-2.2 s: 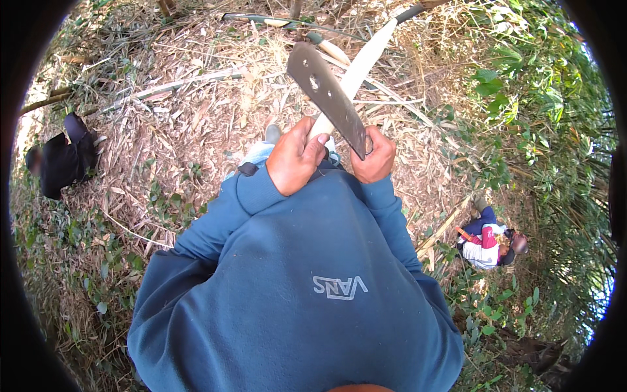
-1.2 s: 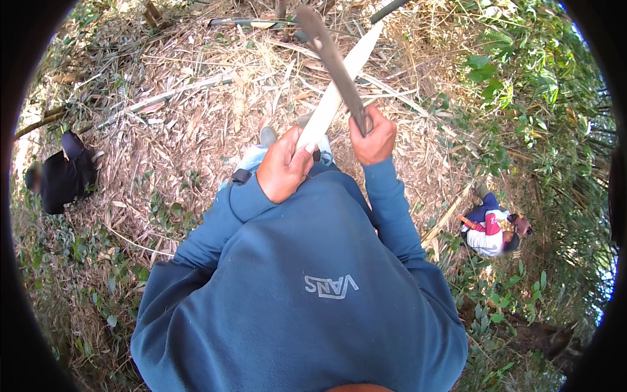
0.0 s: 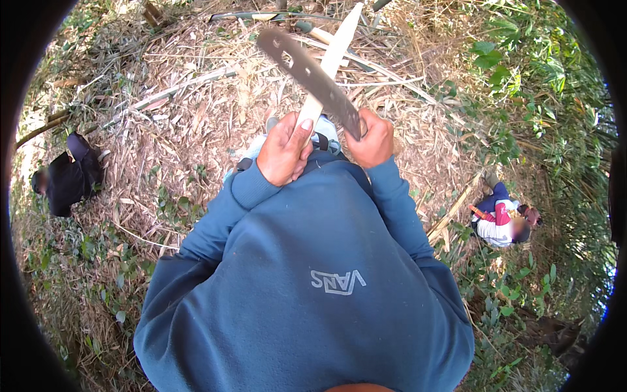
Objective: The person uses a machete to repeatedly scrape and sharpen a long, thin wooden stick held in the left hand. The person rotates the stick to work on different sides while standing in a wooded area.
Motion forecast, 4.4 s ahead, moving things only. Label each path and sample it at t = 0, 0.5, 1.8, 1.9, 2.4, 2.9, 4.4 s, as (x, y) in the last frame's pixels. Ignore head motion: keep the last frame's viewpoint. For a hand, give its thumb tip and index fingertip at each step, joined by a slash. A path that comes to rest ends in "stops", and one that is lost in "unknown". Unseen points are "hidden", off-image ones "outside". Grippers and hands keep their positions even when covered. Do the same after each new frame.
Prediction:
machete with holes in the blade: (313, 79) (321, 70) (323, 67) (308, 81) (342, 56) (335, 72) (383, 40)
long thin pale wooden stick: (326, 73) (329, 71) (332, 77) (332, 77) (341, 83) (335, 84) (340, 86)
right hand: (346, 125)/(354, 123) (347, 115)/(355, 110) (349, 116)/(359, 111) (351, 118)/(361, 113) (362, 107)/(370, 104) (361, 119)/(371, 119) (378, 82)/(384, 84)

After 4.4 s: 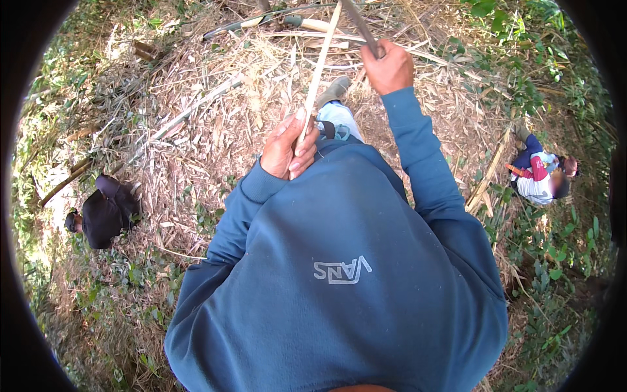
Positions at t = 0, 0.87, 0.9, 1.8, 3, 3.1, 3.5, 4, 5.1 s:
machete with holes in the blade: (353, 13) (296, 46) (303, 35) (285, 87) (329, 24) (298, 52) (315, 40) (303, 54) (322, 37)
long thin pale wooden stick: (318, 71) (304, 75) (304, 74) (306, 68) (311, 72) (307, 68) (297, 63) (299, 67) (303, 61)
left hand: (298, 112)/(305, 131) (286, 107)/(298, 129) (286, 108)/(298, 130) (290, 102)/(303, 125) (292, 116)/(307, 137) (290, 112)/(305, 133) (291, 103)/(301, 115) (295, 108)/(301, 118) (295, 107)/(307, 115)
right hand: (361, 56)/(370, 56) (339, 91)/(352, 86) (340, 91)/(353, 85) (344, 104)/(359, 99) (354, 78)/(369, 72) (354, 75)/(369, 70) (355, 85)/(365, 83) (341, 97)/(355, 93) (354, 83)/(366, 81)

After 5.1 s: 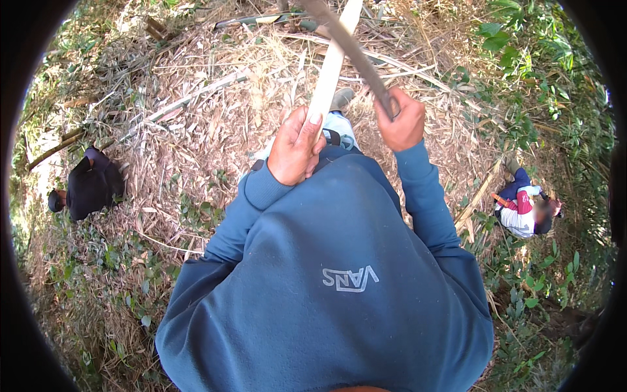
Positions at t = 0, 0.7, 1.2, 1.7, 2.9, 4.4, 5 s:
machete with holes in the blade: (352, 48) (334, 36) (311, 61) (286, 98) (343, 42) (324, 52) (291, 99)
long thin pale wooden stick: (331, 69) (328, 71) (330, 75) (316, 74) (338, 77) (340, 88) (331, 84)
left hand: (316, 113)/(324, 123) (313, 117)/(318, 130) (315, 118)/(320, 127) (301, 107)/(314, 122) (317, 116)/(323, 134) (315, 124)/(321, 142) (310, 108)/(322, 134)
right hand: (374, 99)/(384, 98) (361, 93)/(373, 88) (362, 86)/(374, 81) (344, 120)/(357, 113) (366, 86)/(375, 82) (371, 95)/(377, 87) (353, 118)/(365, 113)

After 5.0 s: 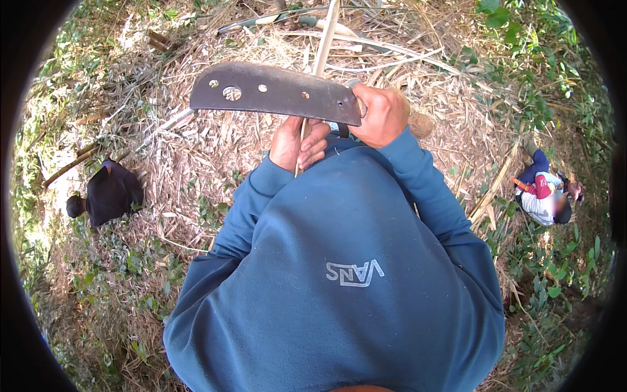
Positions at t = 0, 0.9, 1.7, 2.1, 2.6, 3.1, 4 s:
machete with holes in the blade: (280, 92) (313, 34) (313, 28) (300, 43) (291, 76) (339, 31) (380, 95)
long thin pale wooden stick: (317, 73) (328, 74) (317, 64) (313, 63) (311, 56) (317, 60) (284, 16)
left hand: (299, 99)/(313, 122) (304, 105)/(314, 133) (306, 100)/(315, 124) (300, 101)/(309, 125) (305, 98)/(314, 114) (312, 106)/(313, 120) (271, 57)/(295, 51)
right hand: (345, 104)/(356, 98) (367, 75)/(375, 67) (360, 78)/(371, 72) (358, 75)/(366, 68) (348, 93)/(366, 89) (363, 61)/(378, 61) (385, 124)/(388, 132)

